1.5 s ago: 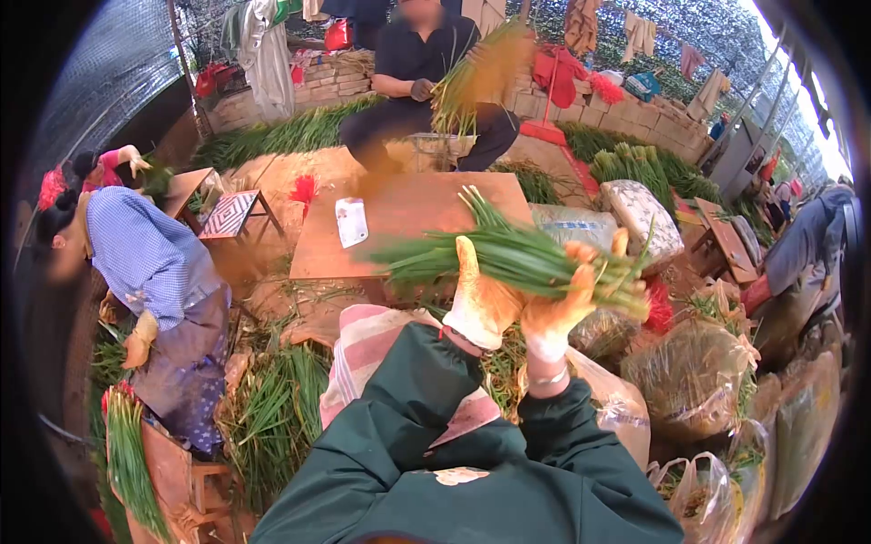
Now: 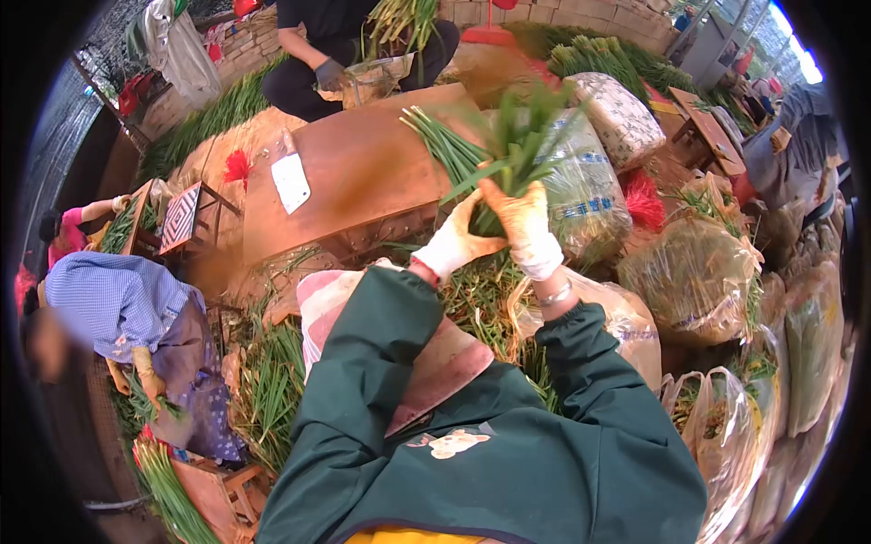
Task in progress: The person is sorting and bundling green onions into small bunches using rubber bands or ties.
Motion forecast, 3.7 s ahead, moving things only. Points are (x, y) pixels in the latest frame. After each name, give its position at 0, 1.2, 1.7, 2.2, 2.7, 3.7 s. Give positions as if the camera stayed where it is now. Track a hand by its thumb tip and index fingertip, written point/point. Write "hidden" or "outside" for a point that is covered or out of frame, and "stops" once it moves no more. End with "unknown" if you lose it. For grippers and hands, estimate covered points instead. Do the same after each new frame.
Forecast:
large bunch of green onions: (514, 166) (488, 161) (501, 311) (428, 281) (385, 305) (362, 307)
left hand: (496, 233)/(484, 192) (369, 284)/(350, 232) (488, 271)/(464, 213) (393, 242)/(404, 225) (307, 287)/(330, 264) (280, 316)/(305, 283)
right hand: (483, 185)/(487, 172) (463, 190)/(461, 190) (431, 238)/(448, 200) (454, 235)/(451, 165) (560, 315)/(550, 295) (468, 296)/(474, 300)

